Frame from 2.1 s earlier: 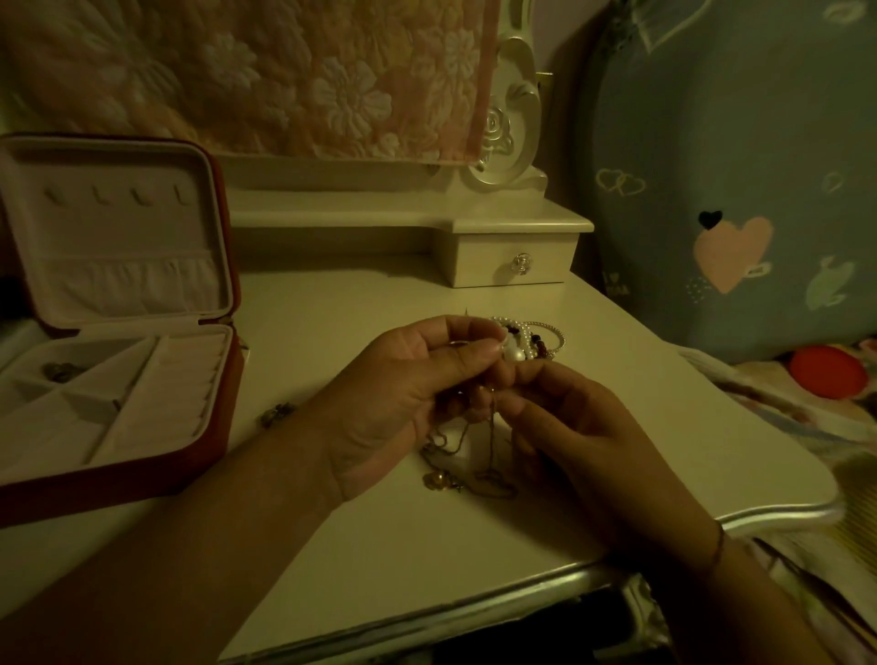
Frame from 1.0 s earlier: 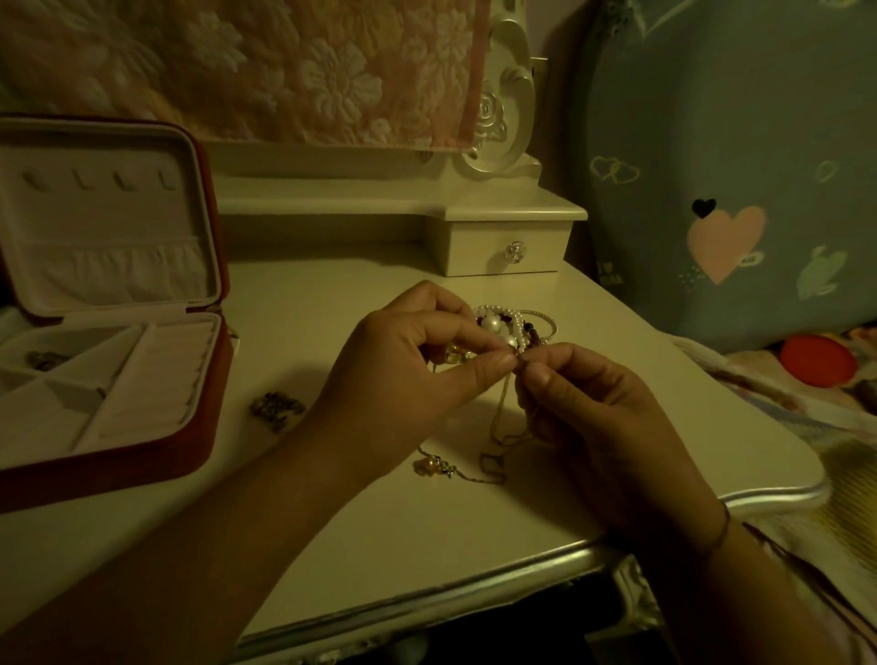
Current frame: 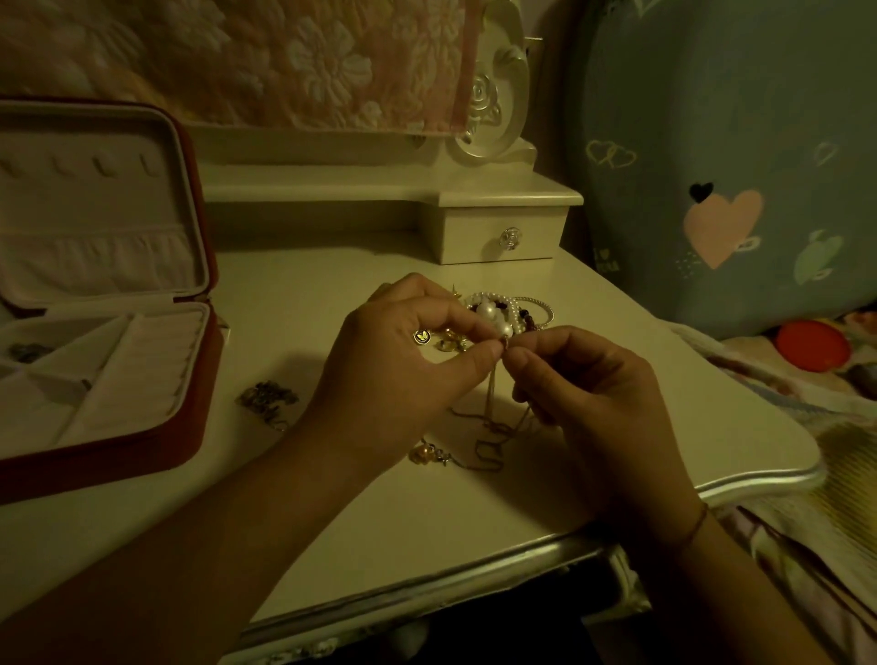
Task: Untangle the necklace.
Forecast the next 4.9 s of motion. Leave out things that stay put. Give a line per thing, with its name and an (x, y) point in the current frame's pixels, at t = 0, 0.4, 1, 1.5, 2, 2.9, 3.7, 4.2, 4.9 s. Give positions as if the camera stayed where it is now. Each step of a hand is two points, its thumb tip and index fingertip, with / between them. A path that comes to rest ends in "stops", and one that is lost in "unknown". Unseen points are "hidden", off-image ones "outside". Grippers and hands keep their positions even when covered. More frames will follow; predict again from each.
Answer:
left hand: (507, 342)/(504, 333) (504, 334)/(505, 327) (504, 340)/(495, 332) (499, 341)/(494, 343) (505, 345)/(508, 331) (500, 348)/(529, 331) (505, 356)/(514, 347) (506, 347)/(511, 343) (500, 358)/(505, 344)
right hand: (512, 357)/(498, 356) (509, 360)/(499, 354) (495, 362)/(494, 356) (496, 364)/(496, 361) (510, 356)/(504, 363) (503, 364)/(504, 368) (505, 364)/(512, 361) (516, 352)/(529, 340) (508, 356)/(512, 344)

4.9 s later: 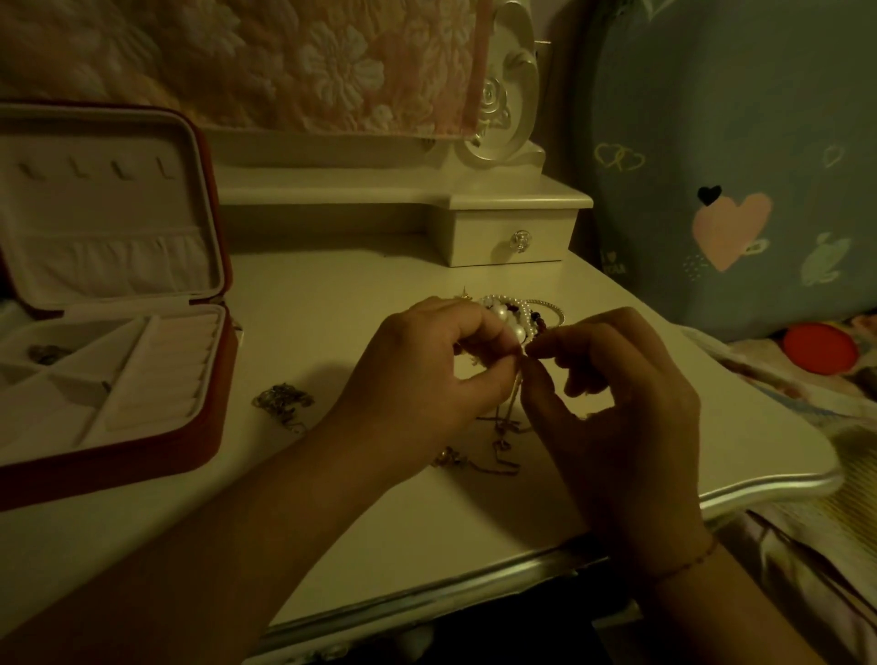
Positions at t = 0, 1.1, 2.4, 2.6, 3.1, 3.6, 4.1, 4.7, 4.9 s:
dark gold chain necklace with amber pendant: (499, 441) (501, 445) (503, 418) (502, 414) (499, 416) (498, 415) (503, 422) stops
thin gold necklace with bead: (511, 398) (520, 414) (556, 373) (551, 366) (532, 369) (517, 375) (530, 392) (531, 399) (523, 393)
left hand: (518, 361)/(524, 347) (527, 373)/(529, 364) (422, 289)/(412, 308) (428, 281)/(418, 306) (440, 258)/(440, 291) (484, 307)/(508, 269) (517, 375)/(528, 322) (532, 375)/(539, 372) (516, 363)/(526, 365)
right hand: (527, 360)/(530, 348) (522, 380)/(524, 390) (613, 331)/(612, 315) (615, 318)/(619, 316) (582, 309)/(576, 308) (576, 316)/(554, 340) (579, 330)/(561, 348) (582, 353)/(567, 358) (577, 354)/(561, 357)

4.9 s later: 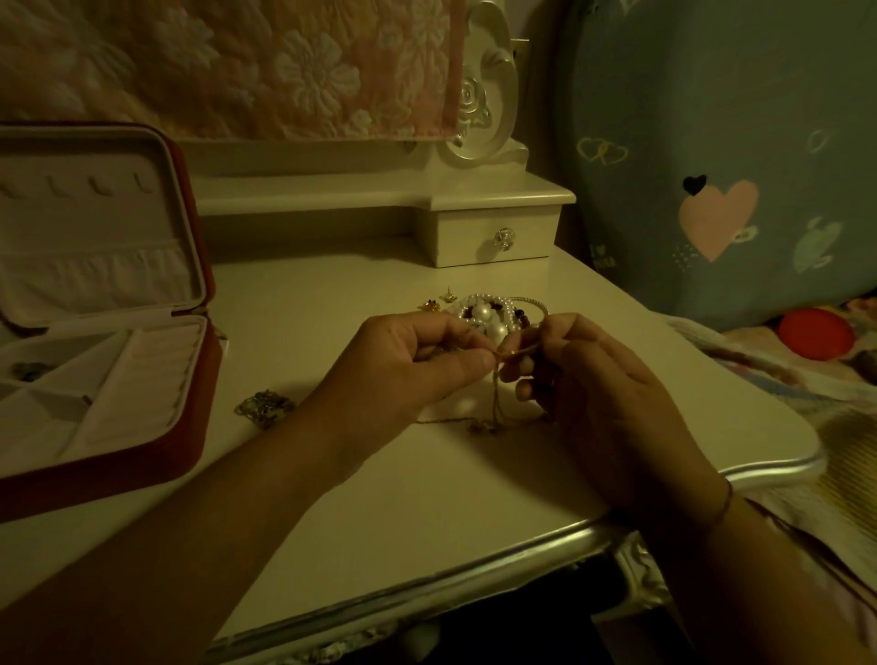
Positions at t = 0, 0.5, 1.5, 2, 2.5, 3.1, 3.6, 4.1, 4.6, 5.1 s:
dark gold chain necklace with amber pendant: (480, 420) (473, 417) (468, 420) (470, 421) (466, 421) (464, 454) (461, 449) (453, 450) (437, 451) (426, 433)
thin gold necklace with bead: (497, 391) (496, 387) (501, 396) (507, 396) (509, 392) (499, 389) (487, 397) (499, 377) (510, 372) (495, 339)
left hand: (490, 362)/(499, 363) (498, 343)/(510, 350) (494, 352)/(500, 353) (495, 370)/(502, 369) (487, 328)/(491, 361) (502, 351)/(480, 370) (479, 340)/(477, 367) (479, 339)/(451, 364) (453, 314)/(441, 340) (406, 286)/(409, 304)
right hand: (550, 350)/(534, 354) (504, 374)/(486, 369) (506, 375)/(501, 378) (520, 365)/(515, 371) (540, 342)/(528, 368) (527, 323)/(540, 364) (487, 375)/(480, 373) (520, 320)/(503, 335) (569, 286)/(565, 329) (619, 290)/(615, 342)

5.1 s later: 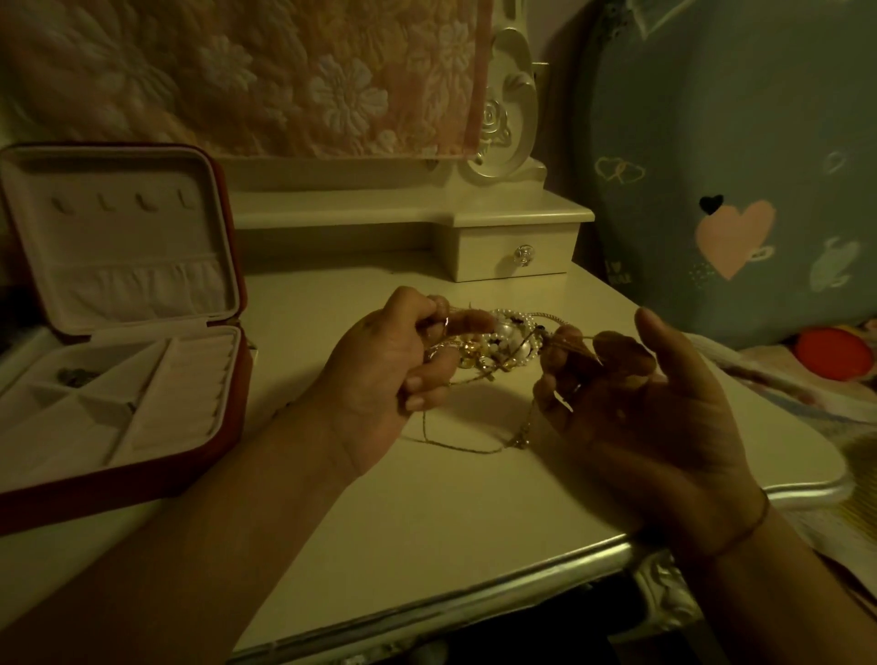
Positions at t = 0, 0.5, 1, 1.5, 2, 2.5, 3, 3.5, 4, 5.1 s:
dark gold chain necklace with amber pendant: (459, 447) (463, 443) (477, 446) (469, 450) (453, 438) (451, 435) (448, 425) (449, 411) (445, 417) (418, 414)
thin gold necklace with bead: (528, 357) (539, 364) (538, 398) (528, 402) (535, 407) (540, 399) (536, 401) (535, 385) (539, 380) (542, 403)
left hand: (439, 304)/(443, 321) (436, 311)/(443, 323) (460, 305)/(460, 306) (468, 332)/(490, 285) (443, 318)/(463, 265) (429, 315)/(452, 260) (419, 306)/(437, 256) (408, 305)/(430, 254) (402, 309)/(426, 256) (425, 354)/(439, 344)
right hand: (652, 313)/(646, 363) (643, 315)/(629, 337) (595, 339)/(572, 339) (533, 387)/(513, 384) (550, 430)/(505, 415) (547, 395)/(539, 405) (533, 399)/(515, 407) (595, 366)/(570, 396) (602, 347)/(571, 377) (607, 367)/(604, 398)

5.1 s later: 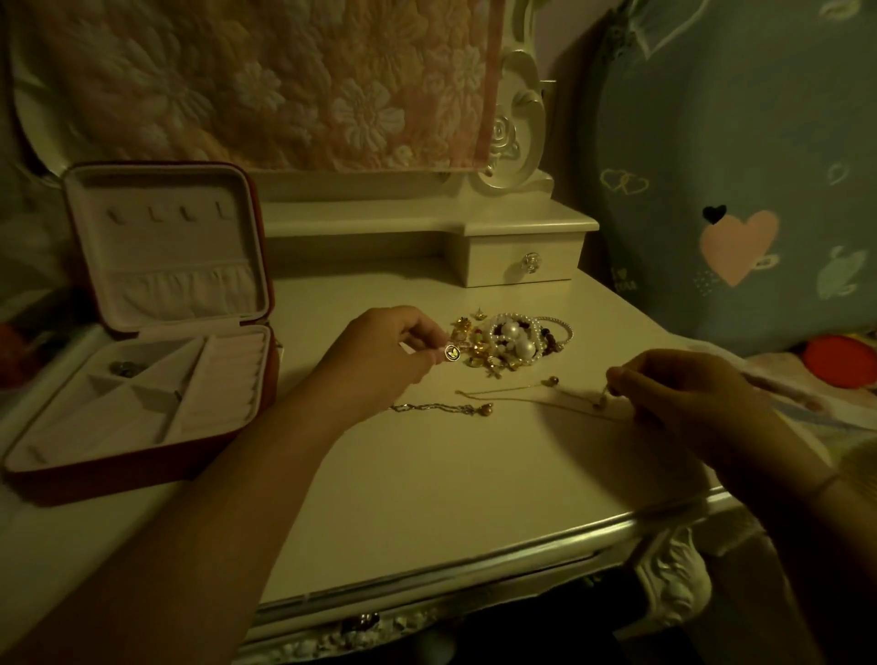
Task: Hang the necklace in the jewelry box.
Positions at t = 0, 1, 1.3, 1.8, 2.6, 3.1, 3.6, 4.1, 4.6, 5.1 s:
dark gold chain necklace with amber pendant: (432, 407) (401, 392) (403, 370) (418, 347) (424, 346) (425, 347) (425, 349) (428, 347) (432, 355) (432, 355)
left hand: (439, 352)/(451, 343) (365, 339)/(395, 333) (370, 310)/(391, 311) (385, 294)/(393, 294) (403, 304)/(402, 301) (401, 302)/(404, 296) (413, 303)/(409, 299) (414, 302)/(410, 298) (504, 297)/(497, 291) (570, 488)/(568, 432)
right hand: (606, 365)/(603, 394) (492, 438)/(475, 428) (475, 467)/(460, 443) (446, 457)/(447, 444) (453, 442)/(440, 422) (460, 449)/(443, 419) (457, 440)/(446, 423) (458, 441)/(450, 425) (615, 461)/(592, 417) (606, 494)/(568, 445)

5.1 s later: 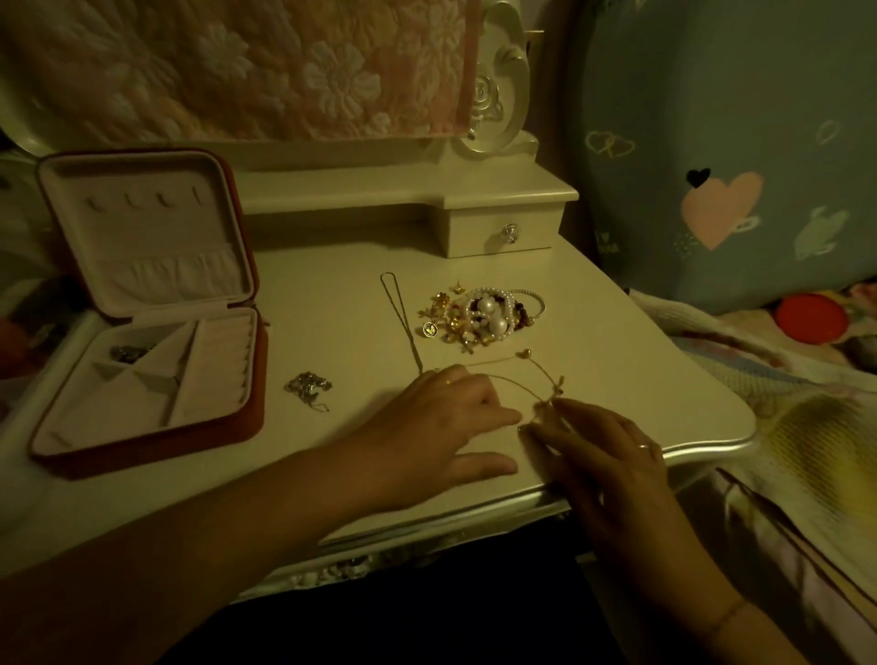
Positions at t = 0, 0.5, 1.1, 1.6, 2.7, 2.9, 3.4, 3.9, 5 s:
thin gold necklace with bead: (523, 380) (481, 397) (469, 400) (442, 410) (379, 387) (385, 398) (385, 402) (383, 385) (381, 350)
left hand: (521, 457)/(527, 405) (414, 453)/(431, 430) (422, 529)/(428, 464) (367, 488)/(366, 391) (376, 314)/(339, 295) (389, 341)/(368, 306) (397, 359)/(377, 307) (400, 338)/(372, 292) (372, 302)/(363, 271)
right hand: (553, 460)/(526, 417) (425, 514)/(402, 473) (516, 383)/(495, 345) (526, 458)/(506, 410) (400, 490)/(397, 435) (412, 515)/(409, 441) (407, 512)/(406, 438) (381, 484)/(399, 440) (340, 475)/(403, 428)

